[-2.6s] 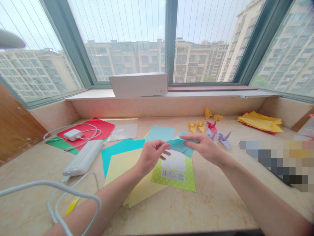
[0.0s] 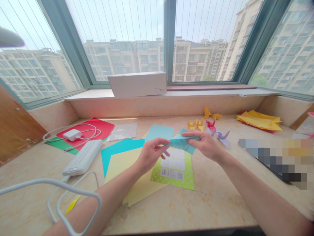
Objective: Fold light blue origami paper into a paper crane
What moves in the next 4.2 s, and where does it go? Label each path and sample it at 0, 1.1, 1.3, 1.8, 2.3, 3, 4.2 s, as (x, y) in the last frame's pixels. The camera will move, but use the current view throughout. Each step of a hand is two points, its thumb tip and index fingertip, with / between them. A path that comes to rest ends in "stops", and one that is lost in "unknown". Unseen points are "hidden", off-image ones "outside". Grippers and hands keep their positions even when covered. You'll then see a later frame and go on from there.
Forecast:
light blue folded origami paper: (181, 142) (182, 142) (182, 141) (178, 149) (178, 149) (174, 147) (173, 149)
left hand: (171, 146)/(170, 145) (168, 142)/(170, 142) (168, 141)/(169, 142) (173, 144)/(173, 156) (172, 146)/(172, 154) (170, 142)/(173, 153) (173, 146)/(169, 158)
right hand: (186, 141)/(180, 136) (189, 140)/(182, 137) (190, 139)/(182, 136) (186, 146)/(178, 143) (180, 145)/(177, 138) (181, 143)/(179, 135) (181, 141)/(173, 144)

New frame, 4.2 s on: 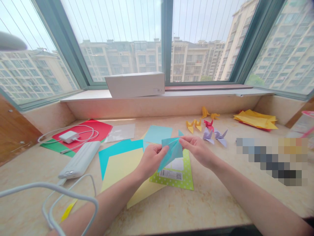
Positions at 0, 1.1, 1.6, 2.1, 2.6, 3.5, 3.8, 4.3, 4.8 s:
light blue folded origami paper: (172, 149) (177, 144) (175, 135) (168, 133) (166, 144) (171, 146) (171, 144) (169, 148) (170, 144)
left hand: (171, 146)/(168, 158) (174, 152)/(171, 160) (164, 142)/(162, 153) (158, 126)/(169, 134) (168, 136)/(168, 135) (165, 136)/(173, 140) (178, 154)/(175, 137) (177, 151)/(176, 145) (172, 150)/(177, 144)
right hand: (179, 141)/(172, 145) (183, 133)/(181, 138) (187, 130)/(183, 133) (178, 148)/(174, 142) (181, 147)/(173, 142) (182, 142)/(178, 141) (182, 142)/(177, 141) (174, 151)/(174, 150) (173, 150)/(170, 142)

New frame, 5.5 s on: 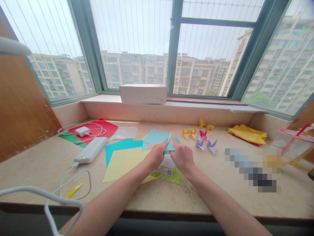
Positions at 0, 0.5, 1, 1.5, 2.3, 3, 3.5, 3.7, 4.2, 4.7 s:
light blue folded origami paper: (169, 144) (171, 145) (169, 142) (171, 145) (170, 148) (172, 146) (170, 146) (168, 145) (166, 146) (163, 139)
left hand: (164, 149)/(171, 139) (165, 151)/(171, 136) (162, 149)/(167, 134) (171, 145)/(172, 139) (169, 143)/(171, 140) (169, 142)/(167, 140) (167, 140)/(166, 137) (165, 138)/(165, 136) (169, 143)/(165, 137) (164, 138)/(161, 135)
right hand: (174, 149)/(171, 139) (175, 145)/(173, 141) (177, 143)/(174, 139) (174, 145)/(168, 140) (173, 144)/(170, 144) (173, 143)/(171, 141) (173, 147)/(168, 142) (175, 149)/(166, 141) (170, 146)/(167, 142) (171, 148)/(165, 144)

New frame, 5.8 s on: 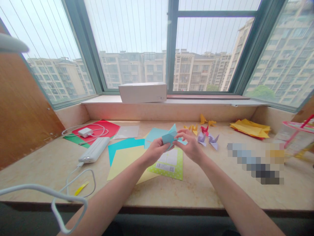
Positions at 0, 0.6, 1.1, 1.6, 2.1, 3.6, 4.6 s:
light blue folded origami paper: (170, 136) (171, 133) (175, 132) (176, 131) (175, 130) (178, 129) (176, 131)
left hand: (174, 144)/(176, 141) (173, 143)/(172, 143) (173, 143)/(173, 148) (176, 146)/(176, 148) (174, 142)/(175, 144) (173, 140)/(172, 147) (176, 144)/(177, 145)
right hand: (173, 142)/(174, 139) (175, 141)/(175, 141) (177, 137)/(178, 136) (178, 135)/(181, 134) (178, 134)/(182, 133) (181, 132)/(186, 130) (179, 133)/(185, 128)

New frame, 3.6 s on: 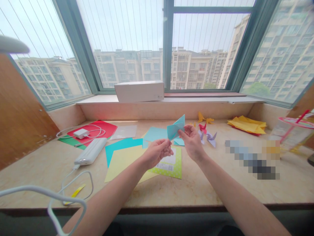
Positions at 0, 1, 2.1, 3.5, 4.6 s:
light blue folded origami paper: (176, 128) (174, 130) (176, 130) (171, 132) (173, 130)
left hand: (171, 140)/(171, 146) (174, 143)/(175, 145) (171, 142)/(171, 145) (174, 143)/(174, 148) (164, 135)/(165, 133)
right hand: (179, 131)/(184, 129) (177, 133)/(183, 127) (180, 131)/(185, 122) (174, 135)/(175, 131) (175, 133)/(175, 131)

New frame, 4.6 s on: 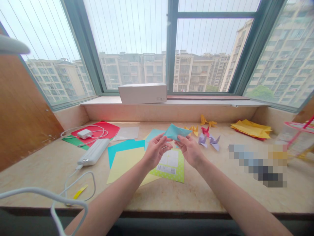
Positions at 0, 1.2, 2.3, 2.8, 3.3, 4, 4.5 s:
light blue folded origami paper: (176, 132) (172, 145) (173, 146) (177, 141) (176, 142) (175, 138) (175, 132)
left hand: (167, 137)/(168, 135) (168, 140)/(169, 146) (169, 139)/(168, 139) (170, 140)/(170, 144) (172, 148)/(173, 150) (169, 141)/(168, 153) (178, 145)/(174, 145)
right hand: (178, 136)/(178, 134) (172, 144)/(168, 139) (173, 146)/(169, 141) (175, 143)/(175, 132) (177, 144)/(177, 138) (178, 138)/(179, 130) (176, 137)/(174, 138)

